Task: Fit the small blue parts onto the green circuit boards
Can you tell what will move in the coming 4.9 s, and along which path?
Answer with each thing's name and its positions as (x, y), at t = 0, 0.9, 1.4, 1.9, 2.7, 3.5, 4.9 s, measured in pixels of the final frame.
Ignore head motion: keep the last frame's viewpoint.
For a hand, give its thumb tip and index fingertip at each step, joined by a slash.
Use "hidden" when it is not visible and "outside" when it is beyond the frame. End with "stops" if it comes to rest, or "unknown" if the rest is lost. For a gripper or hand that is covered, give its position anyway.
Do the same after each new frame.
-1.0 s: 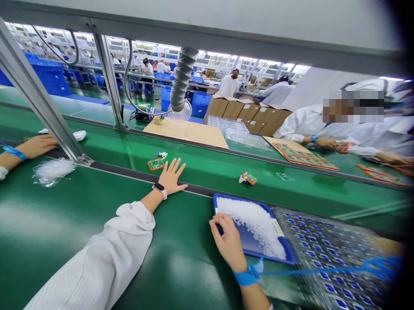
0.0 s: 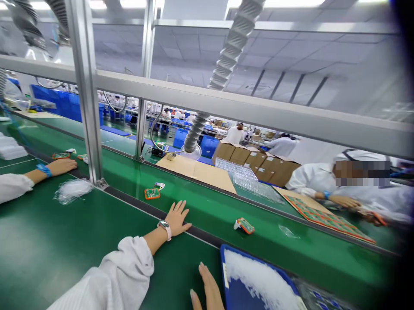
green circuit board with orange rim: (245, 226) (245, 226) (245, 226) (245, 226) (216, 208) (218, 260) (194, 277)
left hand: (191, 224)/(189, 210) (190, 224)/(189, 213) (190, 223)/(184, 223) (189, 222)/(184, 224) (213, 214)/(208, 209) (198, 286)/(203, 276) (193, 279)/(193, 284)
right hand: (195, 287)/(195, 264) outside/(188, 271) outside/(187, 271) unknown

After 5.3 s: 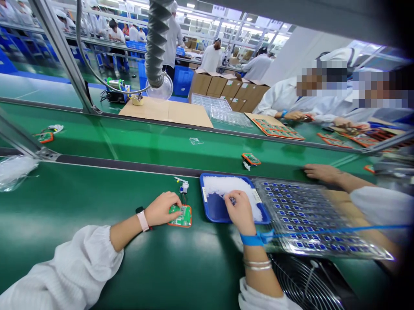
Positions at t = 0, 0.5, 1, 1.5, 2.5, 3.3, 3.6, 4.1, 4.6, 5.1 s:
green circuit board with orange rim: (180, 215) (178, 216) (175, 219) (178, 224) (160, 149) (141, 148) stops
green circuit board with orange rim: (251, 159) (251, 159) (251, 159) (251, 159) (251, 159) (251, 159) (251, 159) (251, 159) (225, 159) (201, 158)
left hand: (182, 212)/(181, 209) (182, 212)/(183, 208) (183, 209)/(183, 212) (181, 236)/(187, 208) (171, 163)/(172, 163) (172, 164)/(167, 168) (171, 163)/(167, 167) (171, 164)/(171, 165) (201, 159)/(201, 152) (192, 161)/(196, 158)
right hand: (225, 195)/(224, 199) (224, 197)/(222, 201) (187, 208)/(185, 212) (190, 207)/(187, 210) (205, 200)/(203, 205) (220, 199)/(218, 199) (220, 199)/(218, 199) (219, 198)/(218, 199) (219, 199)/(218, 200) (234, 197)/(233, 198)

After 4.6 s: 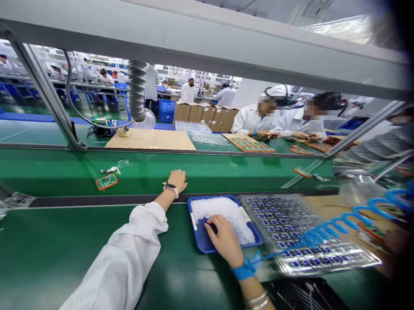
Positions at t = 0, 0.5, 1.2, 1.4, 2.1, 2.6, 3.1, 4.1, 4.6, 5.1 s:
green circuit board with orange rim: (190, 187) (182, 188) (157, 249) (151, 268) (146, 267) (149, 261) (154, 253) (152, 260) (157, 262) (154, 183)
left hand: (187, 183)/(186, 176) (177, 187)/(181, 183) (168, 251)/(169, 226) (163, 272)/(169, 240) (166, 244)/(168, 249) (170, 264)/(167, 242) (172, 268)/(171, 240) (168, 240)/(170, 244) (169, 273)/(171, 237) (158, 182)/(152, 170)
right hand: (208, 224)/(207, 226) (222, 220)/(221, 222) (217, 221)/(216, 226) (217, 220)/(218, 225) (171, 243)/(170, 250) (187, 231)/(185, 235) (214, 222)/(215, 226) (173, 239)/(172, 245) (174, 242)/(173, 248) (235, 221)/(234, 218)

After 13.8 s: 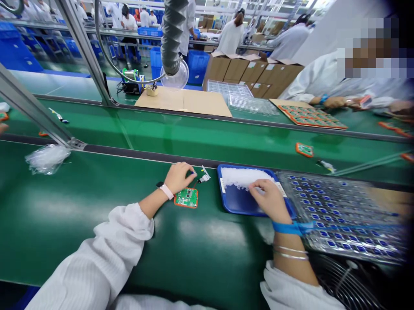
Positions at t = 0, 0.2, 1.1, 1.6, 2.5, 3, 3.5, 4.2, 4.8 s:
green circuit board with orange rim: (186, 198) (186, 198) (191, 206) (191, 207) (189, 204) (189, 204) (189, 204) (192, 210) (190, 201)
left hand: (196, 176)/(193, 174) (183, 181)/(182, 174) (196, 199)/(195, 201) (192, 198)/(192, 201) unknown
right hand: (250, 186)/(251, 189) (242, 187)/(244, 191) (197, 196)/(197, 199) (194, 198)/(194, 202) (249, 188)/(250, 191) (244, 189)/(246, 192) (239, 187)/(240, 190) (196, 200)/(196, 204) (218, 192)/(217, 194)

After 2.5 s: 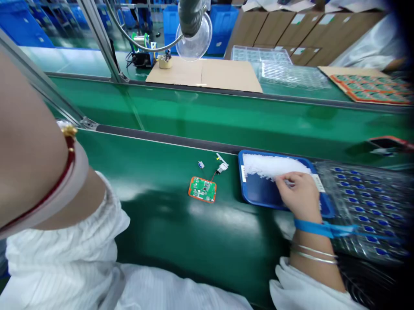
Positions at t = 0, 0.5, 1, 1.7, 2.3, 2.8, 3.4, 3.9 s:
green circuit board with orange rim: (202, 189) (202, 189) (202, 189) (206, 196) (205, 188) (191, 121) (179, 123) (179, 123)
right hand: (277, 178)/(278, 181) (269, 178)/(271, 182) (265, 176)/(265, 179) (211, 187)/(211, 191) (239, 180)/(237, 182) (262, 175)/(261, 178) (275, 178)/(272, 177) (270, 180)/(262, 175)

